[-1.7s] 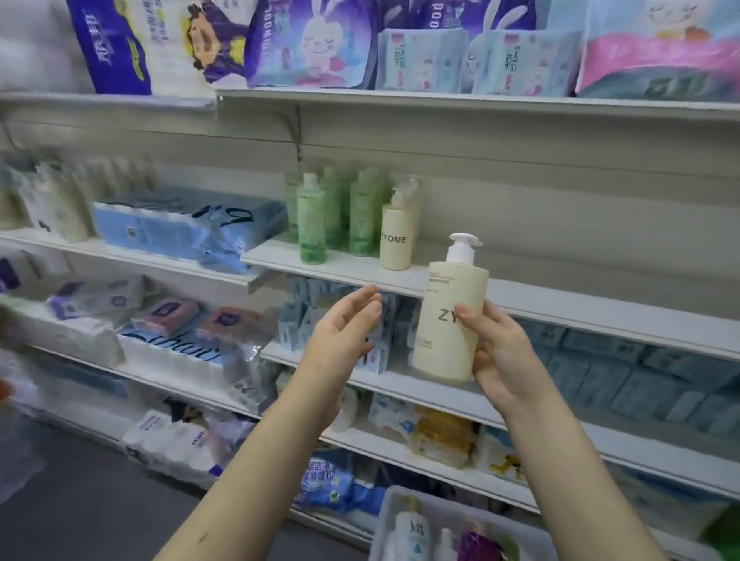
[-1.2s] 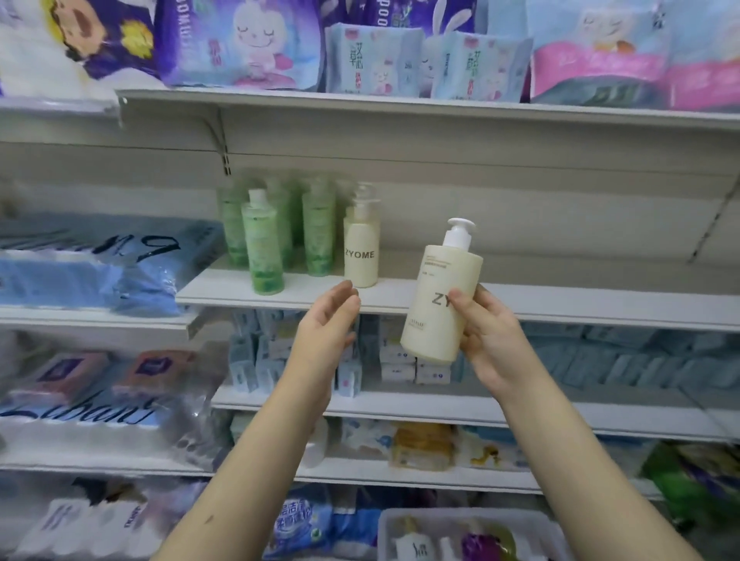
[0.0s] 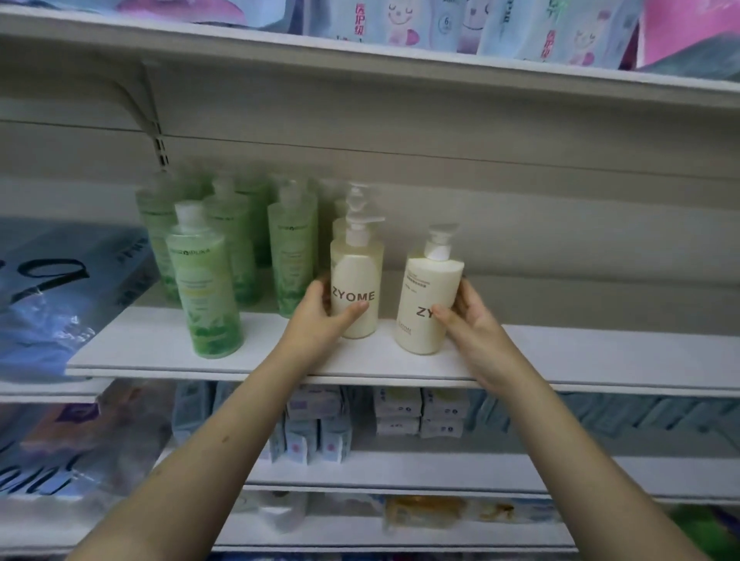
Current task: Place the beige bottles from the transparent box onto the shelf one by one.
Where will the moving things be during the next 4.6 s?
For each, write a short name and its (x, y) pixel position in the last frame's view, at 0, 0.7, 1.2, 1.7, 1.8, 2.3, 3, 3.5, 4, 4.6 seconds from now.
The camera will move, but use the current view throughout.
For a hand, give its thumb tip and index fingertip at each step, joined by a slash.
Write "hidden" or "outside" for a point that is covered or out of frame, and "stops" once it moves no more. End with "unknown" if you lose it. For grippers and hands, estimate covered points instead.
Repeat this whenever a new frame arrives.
beige ZYOME pump bottle: (427, 302) (417, 262) (408, 242) (407, 238) (407, 238) (394, 238) hidden hidden hidden hidden
right hand: (430, 312)/(441, 272) (405, 283)/(424, 256) (399, 260)/(414, 238) (398, 255)/(413, 233) (401, 257)/(428, 232) (469, 295)/(481, 276) unknown

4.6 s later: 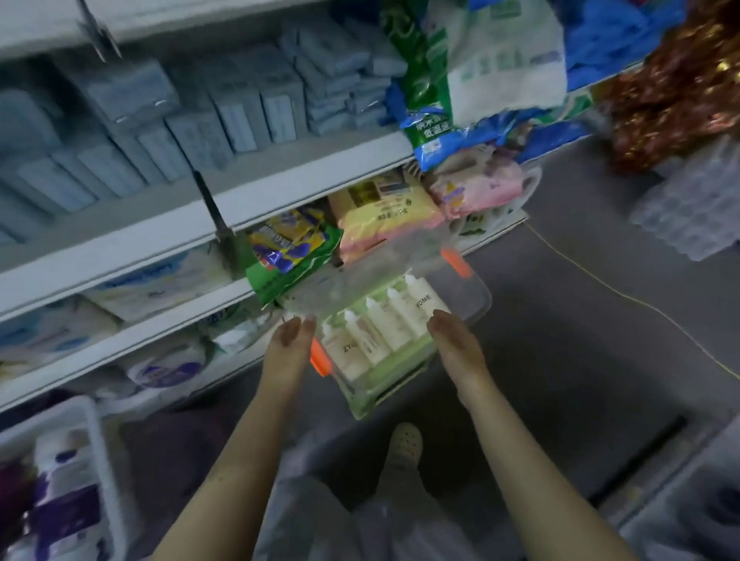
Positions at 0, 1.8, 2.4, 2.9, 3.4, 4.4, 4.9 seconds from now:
beige ZYOME pump bottle: (427, 300) hidden hidden (420, 285) (401, 278) (217, 528) hidden
left hand: (320, 309)/(312, 319) (307, 333)/(305, 342) (307, 333)/(304, 342) (307, 333)/(304, 342) (313, 327)/(298, 348) outside/(126, 530) unknown

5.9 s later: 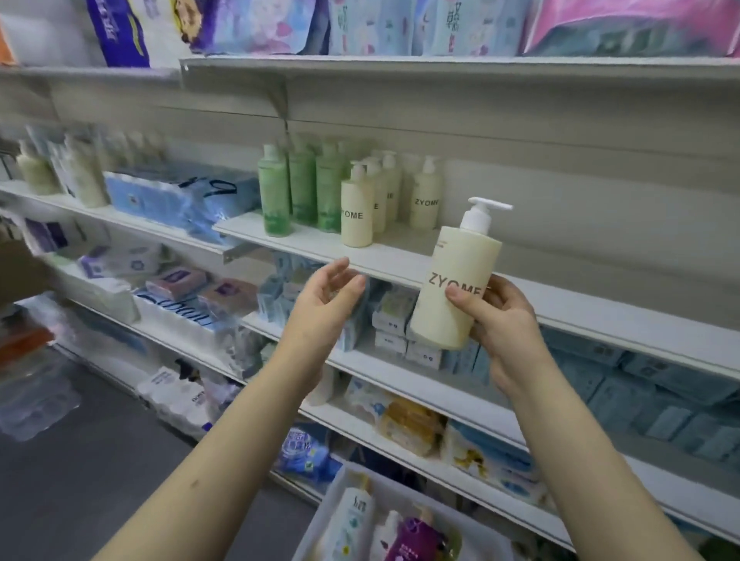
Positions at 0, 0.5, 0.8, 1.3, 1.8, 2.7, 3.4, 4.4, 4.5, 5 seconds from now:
beige ZYOME pump bottle: (454, 286) (402, 229) (402, 228) (411, 220) (419, 210) stops
left hand: (358, 276)/(350, 255) (349, 222)/(338, 202) (352, 219)/(344, 213) (351, 219)/(346, 217) (353, 219)/(348, 220) (352, 218)/(347, 217) (422, 292)/(432, 285) outside outside outside
right hand: (450, 291)/(467, 270) (382, 233)/(417, 216) (381, 229)/(418, 216) (394, 223)/(418, 210) (406, 218)/(425, 203) (416, 217)/(443, 213) (533, 343)/(560, 332) unknown

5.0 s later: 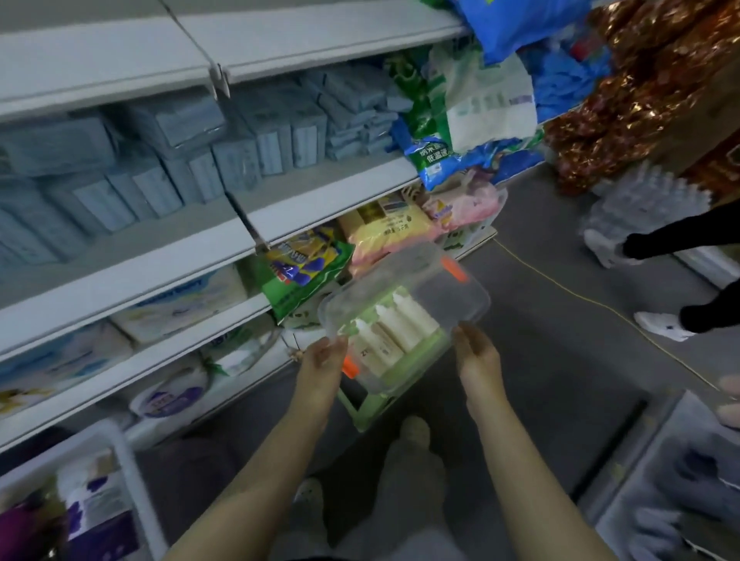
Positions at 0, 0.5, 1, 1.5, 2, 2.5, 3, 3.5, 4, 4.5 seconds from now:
beige ZYOME pump bottle: (416, 316) (416, 316) (416, 312) (419, 311) (423, 306) (402, 312) outside hidden hidden hidden
left hand: (343, 335)/(335, 340) (345, 321)/(336, 348) (330, 340)/(337, 359) (330, 341)/(342, 357) (330, 338)/(344, 353) (330, 352)/(323, 370) outside unknown
right hand: (455, 329)/(459, 320) (439, 293)/(440, 295) (415, 303)/(421, 298) (411, 308)/(418, 304) (416, 305)/(419, 304) (408, 301)/(394, 305) (257, 522)/(229, 511) unknown

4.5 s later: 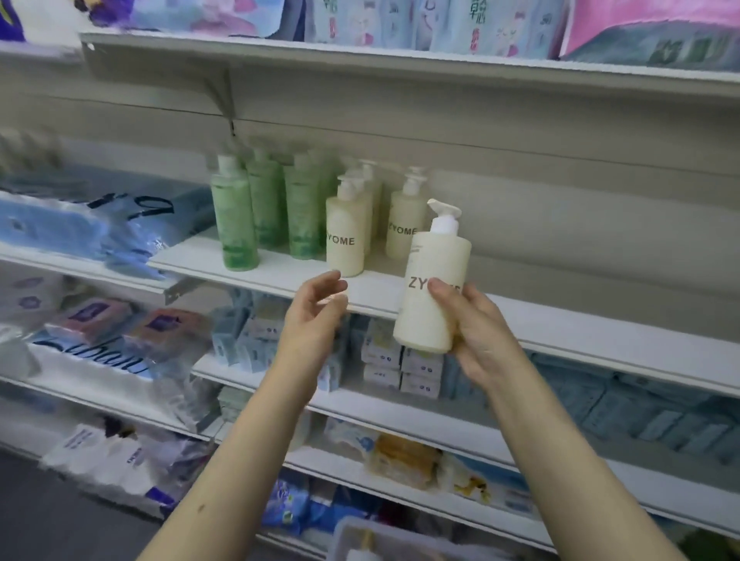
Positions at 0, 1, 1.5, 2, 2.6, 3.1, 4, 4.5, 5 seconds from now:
beige ZYOME pump bottle: (431, 289) (394, 258) stops
left hand: (341, 295)/(339, 270) (337, 257)/(325, 233) (330, 260)/(326, 234) (350, 272)/(358, 251) outside unknown
right hand: (432, 286)/(429, 277) (373, 280)/(416, 242) (369, 281)/(415, 241) (468, 292)/(487, 282) unknown

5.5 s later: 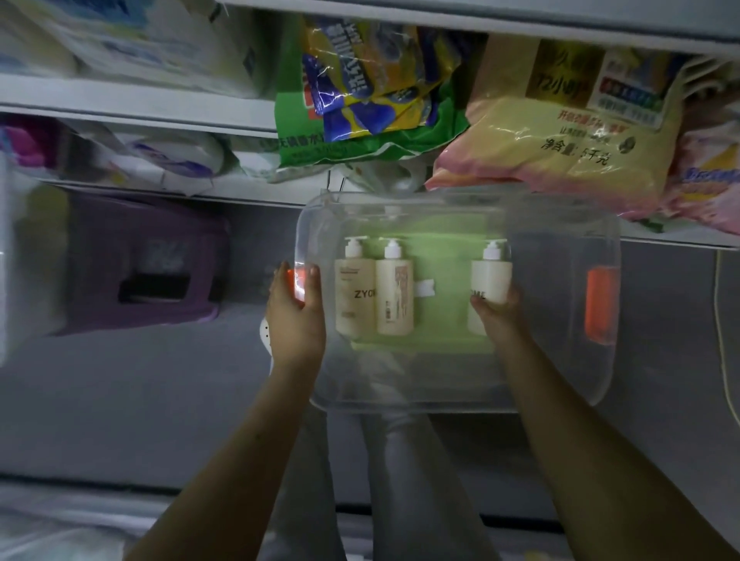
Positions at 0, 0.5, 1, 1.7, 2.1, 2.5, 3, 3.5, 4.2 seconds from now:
beige ZYOME pump bottle: (489, 295) (462, 295) (277, 428) hidden hidden hidden hidden hidden hidden
left hand: (311, 262)/(294, 262) (315, 264)/(294, 259) (72, 480)/(189, 359) unknown
right hand: (467, 299)/(497, 288) (451, 297)/(461, 294) (187, 546)/(289, 409) unknown

